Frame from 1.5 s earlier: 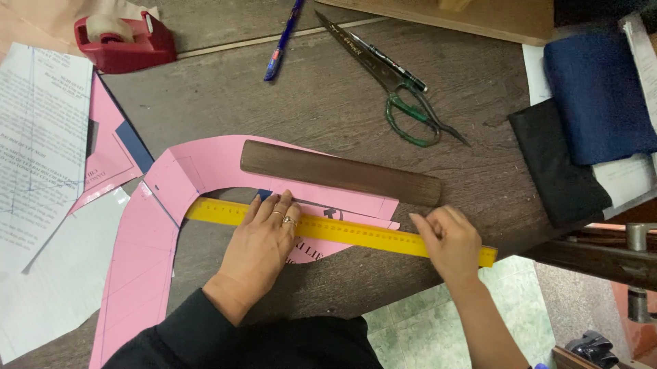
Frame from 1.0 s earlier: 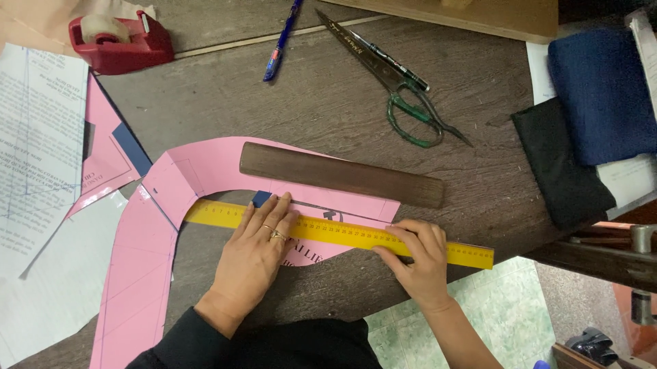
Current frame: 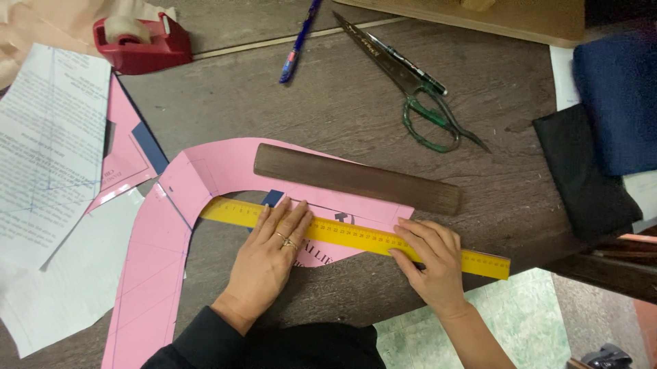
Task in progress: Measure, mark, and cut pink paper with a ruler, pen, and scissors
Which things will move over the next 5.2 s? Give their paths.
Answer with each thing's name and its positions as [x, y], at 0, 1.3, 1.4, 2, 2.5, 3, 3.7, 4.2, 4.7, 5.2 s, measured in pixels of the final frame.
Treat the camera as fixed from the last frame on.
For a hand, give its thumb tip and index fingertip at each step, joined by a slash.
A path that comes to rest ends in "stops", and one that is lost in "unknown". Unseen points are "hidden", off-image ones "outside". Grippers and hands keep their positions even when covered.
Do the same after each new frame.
left hand: [298, 243]/[310, 211] [310, 269]/[311, 237] [307, 269]/[310, 238] [308, 267]/[312, 238] [309, 268]/[310, 228] [308, 252]/[318, 213] [314, 254]/[322, 211] [304, 252]/[315, 212] [297, 251]/[314, 214] [300, 247]/[316, 216]

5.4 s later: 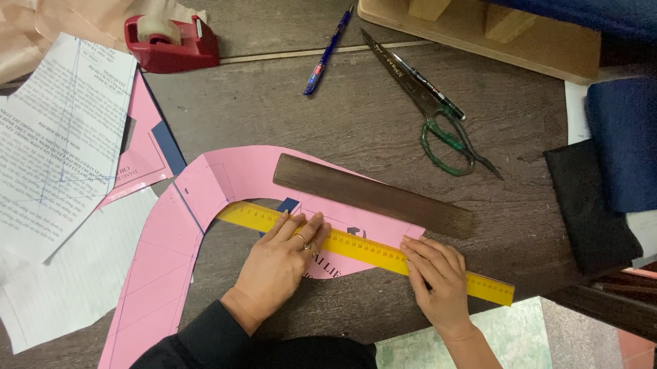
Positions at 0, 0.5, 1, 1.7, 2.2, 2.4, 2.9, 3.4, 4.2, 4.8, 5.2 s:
yellow ruler: [365, 251] [363, 250] [350, 260] [354, 262] stops
small printed pink paper piece: [340, 251] [339, 248] [337, 256] hidden hidden hidden hidden [324, 269] stops
long clear tape strip: hidden hidden hidden [183, 111] [244, 115] [253, 116] [259, 110] [261, 110] [262, 98] [270, 87] [288, 178]
left hand: [310, 253]/[327, 225] [312, 257]/[325, 223] [347, 273]/[338, 236] [195, 152]/[179, 104] [189, 148]/[179, 104] [189, 146]/[179, 100] [185, 141]/[176, 99] [231, 108]/[231, 100] [221, 73]/[221, 78] [212, 67]/[215, 72] [239, 179]/[234, 178]
right hand: [409, 262]/[402, 245] [427, 213]/[421, 203] [296, 92]/[288, 94] [188, 119]/[198, 118] [270, 115]/[283, 119] [281, 116]/[291, 117] [288, 111]/[294, 109] [287, 114]/[287, 107] [287, 105]/[285, 97] [303, 105]/[299, 83] [338, 183]/[331, 174]

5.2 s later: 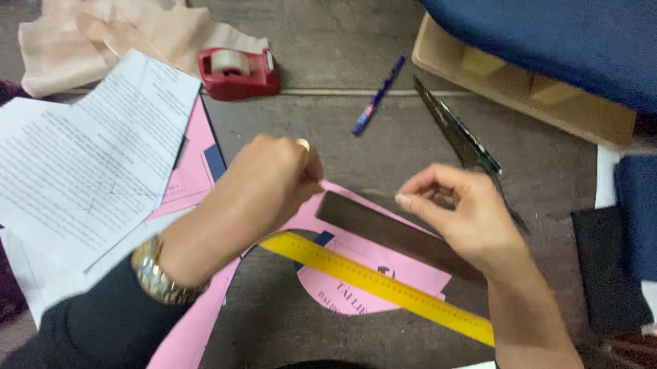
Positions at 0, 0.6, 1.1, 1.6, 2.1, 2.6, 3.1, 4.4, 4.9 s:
long clear tape strip: [359, 192] [377, 284] [376, 277] [377, 273] [374, 259] [375, 245] stops
left hand: [316, 187]/[309, 186] [344, 279]/[338, 279] [342, 272]/[337, 274] [346, 265]/[338, 264] [343, 246]/[340, 251] [351, 233]/[334, 218] [327, 232]/[331, 231] [338, 224]/[330, 230] [339, 222]/[330, 231]
right hand: [405, 202]/[400, 193] [407, 292]/[406, 291] [406, 291]/[409, 291] [406, 286]/[407, 284] [402, 276]/[404, 272] [402, 263]/[410, 255] [402, 259]/[414, 264] [398, 256]/[411, 267] [397, 255]/[410, 266]

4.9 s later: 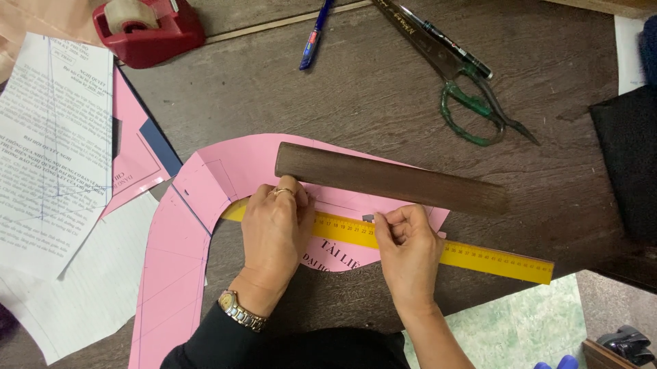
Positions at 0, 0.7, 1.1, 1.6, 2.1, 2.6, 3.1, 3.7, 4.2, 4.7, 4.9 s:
clear tape strip: hidden hidden hidden hidden hidden hidden hidden hidden hidden [168, 93] [198, 84]
left hand: [306, 194]/[297, 206] [307, 199]/[297, 206] [308, 194]/[297, 205] [308, 198]/[298, 203] [321, 231]/[327, 202] [348, 249]/[328, 203] [370, 267]/[369, 210] [349, 251]/[340, 210] [181, 140]/[130, 73] [175, 140]/[153, 93] [170, 137]/[150, 90]
right hand: [376, 216]/[389, 225] [376, 216]/[389, 228] [375, 218]/[388, 229] [375, 218]/[387, 229] [375, 220]/[385, 232] [373, 223]/[385, 234] [374, 224]/[386, 237] [355, 158]/[365, 160] [176, 56]/[177, 53] [169, 91]/[186, 86] [209, 83]/[222, 83]

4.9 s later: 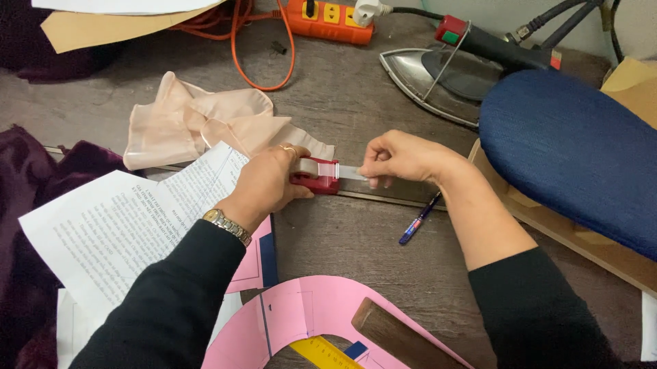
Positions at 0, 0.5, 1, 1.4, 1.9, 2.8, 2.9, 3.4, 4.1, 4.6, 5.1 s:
clear tape strip: [350, 172] [352, 171] [379, 207] [423, 318] outside outside outside outside [455, 368] [462, 359] [460, 358]
left hand: [304, 196]/[307, 159] [305, 196]/[308, 158] [340, 195]/[328, 146] [412, 313]/[400, 308] outside outside outside outside [434, 362]/[434, 361] [435, 349]/[430, 342] [438, 348]/[431, 344]
right hand: [360, 176]/[367, 179] [363, 177]/[367, 176] [394, 211]/[396, 215] [433, 325]/[428, 318] outside outside outside outside outside outside [462, 368]/outside

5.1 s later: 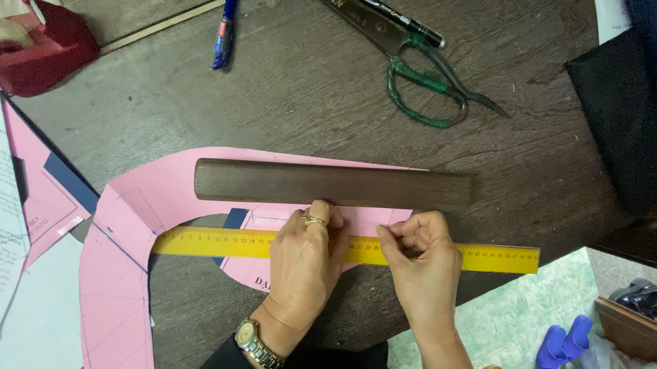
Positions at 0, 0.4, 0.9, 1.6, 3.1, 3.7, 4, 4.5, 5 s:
short clear tape strip: hidden hidden hidden hidden [82, 128] [105, 124] [217, 208] [345, 229] [381, 236]
left hand: [346, 224]/[332, 226] [345, 223]/[335, 228] [343, 225]/[331, 231] [311, 258]/[326, 225] [97, 169]/[69, 131] [92, 152]/[43, 96] [227, 225]/[218, 197] [335, 225]/[328, 231] [376, 235]/[369, 239]
right hand: [379, 230]/[399, 236] [378, 228]/[398, 237] [377, 229]/[398, 245] [403, 245]/[412, 253] [95, 123]/[106, 113] [125, 128]/[126, 123] [229, 205]/[235, 207] [428, 184]/[415, 190] [384, 242]/[387, 246]

